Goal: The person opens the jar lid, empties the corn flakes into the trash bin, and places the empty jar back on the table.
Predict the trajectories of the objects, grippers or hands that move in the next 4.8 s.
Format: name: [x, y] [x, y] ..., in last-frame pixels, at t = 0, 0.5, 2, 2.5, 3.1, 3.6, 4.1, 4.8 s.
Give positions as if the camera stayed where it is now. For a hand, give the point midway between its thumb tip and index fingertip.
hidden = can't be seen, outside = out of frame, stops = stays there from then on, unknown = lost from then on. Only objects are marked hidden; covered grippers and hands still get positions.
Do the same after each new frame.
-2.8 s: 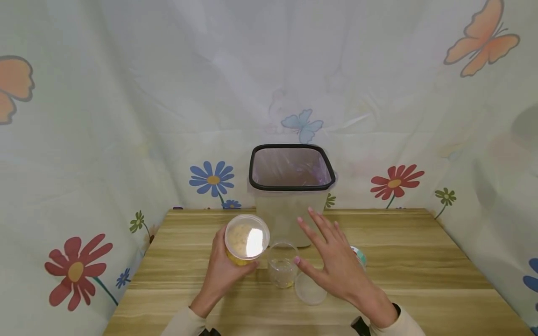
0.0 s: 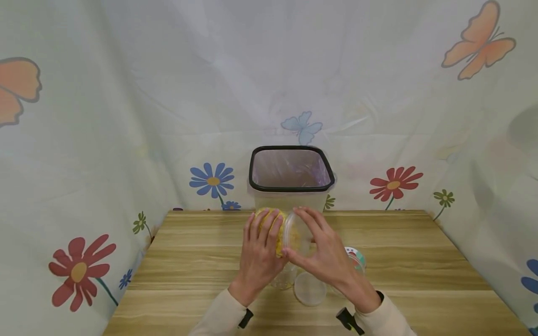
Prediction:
right hand: [292, 227] [290, 239] [291, 229] [289, 243] [291, 237] [296, 218] [288, 226] [289, 241]

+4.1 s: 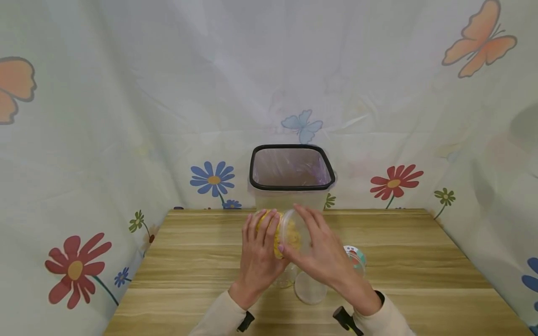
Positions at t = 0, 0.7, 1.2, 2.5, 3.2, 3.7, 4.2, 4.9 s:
clear plastic corn flake jar: [273, 233] [273, 233] [273, 232] [269, 235] [271, 232] [272, 233] [274, 230] [252, 234]
translucent round plastic lid: [296, 233] [294, 232] [296, 231] [291, 234] [294, 230] [294, 231] [307, 227] [302, 237]
left hand: [292, 231] [292, 231] [291, 230] [290, 234] [290, 230] [290, 230] [282, 228] [259, 231]
right hand: [289, 224] [290, 238] [294, 217] [288, 236] [295, 216] [288, 222] [298, 221] [295, 230]

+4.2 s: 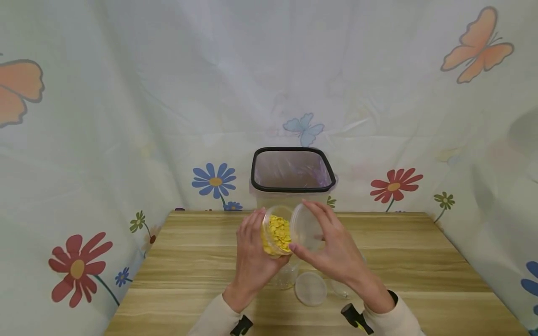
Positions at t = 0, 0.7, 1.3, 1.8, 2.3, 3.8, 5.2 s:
clear plastic corn flake jar: [275, 231] [253, 235] [229, 239] [210, 242] [198, 245] [202, 247] [201, 242]
translucent round plastic lid: [308, 228] [304, 238] [277, 253] [257, 264] [244, 275] [258, 289] [260, 286]
left hand: [283, 229] [261, 232] [236, 237] [218, 241] [206, 243] stops
right hand: [299, 221] [296, 231] [271, 247] [250, 260] [234, 273] [249, 287] [244, 276]

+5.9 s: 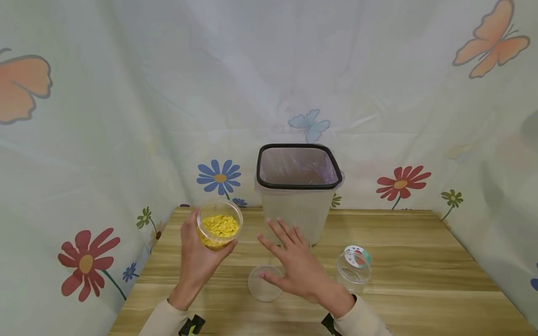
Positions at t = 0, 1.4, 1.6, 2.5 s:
clear plastic corn flake jar: [219, 226] [248, 192] [250, 187] [253, 165]
left hand: [225, 224] [253, 192] [255, 187] [258, 166]
right hand: [264, 252] [320, 187] [327, 176] [330, 158]

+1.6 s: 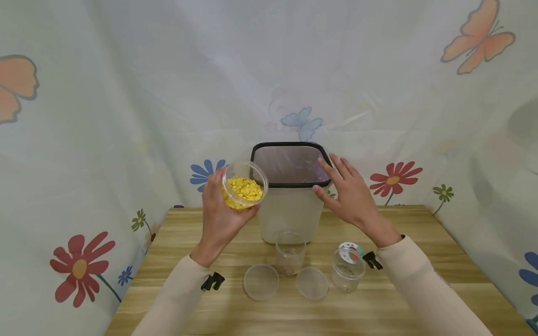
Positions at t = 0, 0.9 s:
clear plastic corn flake jar: [243, 188] [246, 166]
left hand: [248, 187] [251, 166]
right hand: [320, 174] [323, 156]

